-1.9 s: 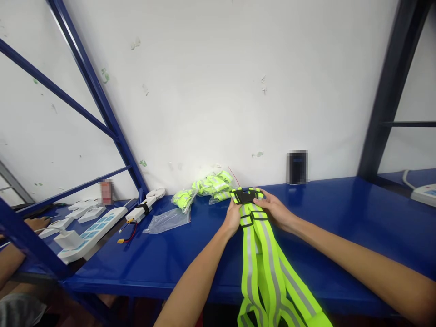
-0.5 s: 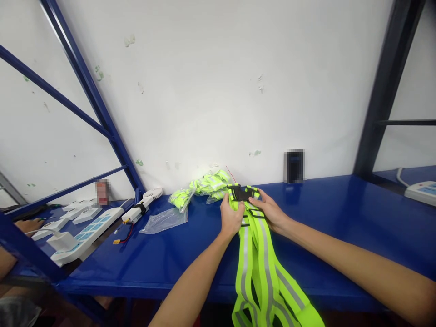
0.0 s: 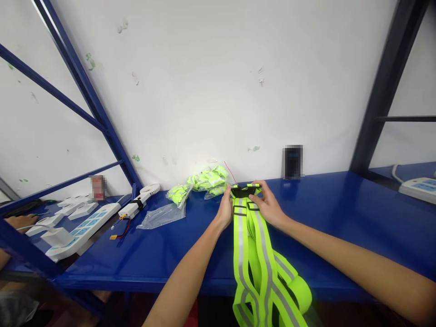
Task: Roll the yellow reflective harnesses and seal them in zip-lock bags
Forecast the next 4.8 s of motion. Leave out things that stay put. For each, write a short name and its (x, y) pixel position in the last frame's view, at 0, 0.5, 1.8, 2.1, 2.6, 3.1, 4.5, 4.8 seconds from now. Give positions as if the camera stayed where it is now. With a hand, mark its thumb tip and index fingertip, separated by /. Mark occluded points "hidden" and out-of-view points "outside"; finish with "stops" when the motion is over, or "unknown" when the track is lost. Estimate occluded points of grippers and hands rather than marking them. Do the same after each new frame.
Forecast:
yellow reflective harness: (256, 254) (258, 250) (254, 248) (253, 248) (251, 250) (253, 247) (251, 242) (252, 238)
left hand: (232, 185)/(244, 188) (234, 190)/(230, 181) (241, 198)/(239, 188) (240, 199)/(239, 190) (236, 200)/(240, 190) (243, 200)/(238, 185) (241, 193)/(250, 193) (249, 206)/(250, 194)
right hand: (250, 195)/(252, 186) (250, 189)/(246, 183) (247, 205)/(247, 183) (248, 205)/(246, 184) (246, 196)/(246, 186) (247, 201)/(246, 191) (253, 189)/(250, 181) (253, 192)/(251, 181)

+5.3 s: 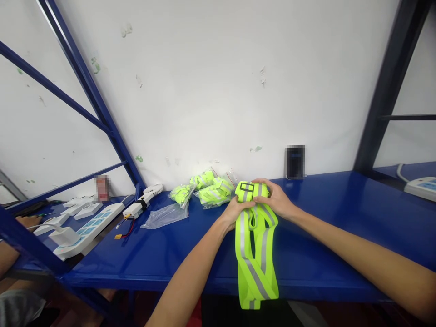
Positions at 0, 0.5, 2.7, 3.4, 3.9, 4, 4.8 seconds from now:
yellow reflective harness: (255, 233) (251, 231) (258, 218) (245, 219) (255, 216) stops
left hand: (258, 204)/(255, 195) (257, 209)/(254, 198) (237, 189)/(234, 183) (234, 192)/(232, 190) (245, 201)/(240, 187) (242, 201)/(239, 186) (231, 188)/(237, 187)
right hand: (255, 199)/(252, 184) (254, 201)/(249, 184) (252, 199)/(256, 189) (252, 193)/(246, 188) (259, 192)/(250, 190) (256, 190)/(249, 190) (256, 187)/(248, 189)

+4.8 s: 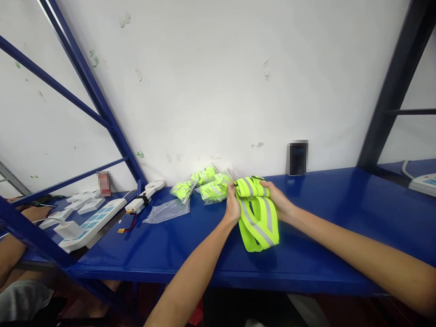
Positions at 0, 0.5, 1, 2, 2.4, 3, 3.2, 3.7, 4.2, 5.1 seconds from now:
yellow reflective harness: (256, 210) (252, 207) (258, 205) (250, 197) (252, 196) (257, 190) (258, 189) (260, 189) (254, 197) (253, 203)
left hand: (233, 183)/(238, 182) (238, 186)/(241, 189) (251, 190)/(249, 185) (238, 194)/(241, 183) (242, 193)/(240, 176) (250, 195)/(245, 183) (252, 197)/(245, 182) (254, 211)/(249, 181) (256, 212)/(249, 190) (256, 213)/(246, 198)
right hand: (258, 183)/(250, 185) (254, 186)/(254, 178) (261, 189)/(261, 177) (256, 190)/(253, 185) (260, 198)/(259, 186) (259, 194)/(254, 185) (257, 195)/(255, 182) (257, 189)/(259, 182) (254, 195)/(254, 184) (253, 211)/(248, 194)

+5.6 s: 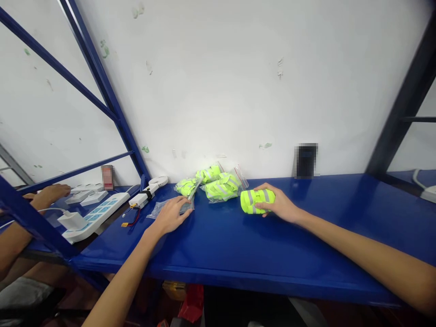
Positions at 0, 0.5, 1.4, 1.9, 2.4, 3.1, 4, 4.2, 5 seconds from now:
yellow reflective harness: (257, 201) (254, 205) (261, 193) (259, 200) (264, 196) (262, 204) (251, 205) (249, 206) (228, 210)
clear zip-lock bag: (170, 210) (203, 242) (227, 204) (228, 211) (233, 217) (231, 211) (233, 208) (234, 210) (240, 214)
left hand: (192, 209)/(192, 206) (214, 227)/(214, 216) (247, 216)/(243, 188) (255, 224)/(248, 186) (252, 232)/(248, 198) (256, 227)/(249, 193) (263, 224)/(252, 189) (260, 229)/(249, 192) (254, 198)/(258, 202)
right hand: (256, 206)/(255, 193) (254, 214)/(249, 201) (260, 200)/(262, 185) (260, 206)/(258, 188) (263, 200)/(263, 185) (263, 206)/(259, 191) (261, 199)/(252, 182) (261, 206)/(252, 196) (255, 212)/(259, 217)

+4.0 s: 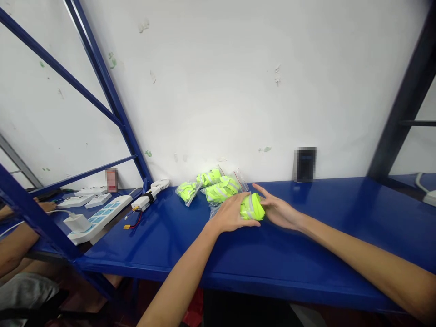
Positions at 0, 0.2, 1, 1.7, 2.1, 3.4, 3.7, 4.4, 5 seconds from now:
yellow reflective harness: (251, 208) (249, 209) (228, 213) (229, 225) stops
clear zip-lock bag: (232, 211) (232, 212) (239, 217) (235, 220) (236, 221) (237, 222) (238, 222) (236, 221) (234, 220)
left hand: (262, 227)/(251, 192) (259, 232)/(249, 195) (253, 202)/(257, 205) (244, 195)/(243, 203) (249, 196)/(245, 201) (251, 196)/(250, 201) (250, 200)/(250, 204) (246, 201)/(248, 198) (245, 202)/(250, 192)
right hand: (260, 202)/(252, 185) (260, 209)/(251, 199) (254, 215)/(258, 220) (256, 214)/(259, 221) (253, 207)/(255, 215) (251, 208)/(254, 214) (252, 208)/(256, 215) (253, 214)/(260, 222) (249, 209)/(253, 212)

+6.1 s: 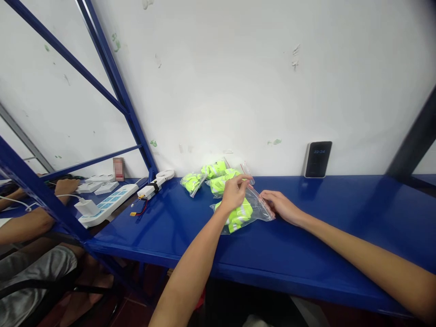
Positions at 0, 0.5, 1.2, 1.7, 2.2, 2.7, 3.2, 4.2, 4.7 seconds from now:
left hand: (249, 180)/(253, 179) (256, 184)/(261, 187) (256, 198)/(261, 199) (254, 200)/(259, 202) (255, 200)/(261, 202) (255, 199)/(259, 200) (256, 200)/(260, 201) (256, 201)/(259, 204) (252, 198)/(255, 201)
right hand: (260, 194)/(262, 203) (260, 201)/(260, 203) (262, 209)/(261, 208) (262, 206)/(261, 210) (261, 204)/(260, 206) (261, 202)/(262, 208) (261, 205)/(262, 207) (262, 205)/(261, 209) (263, 202)/(263, 206)

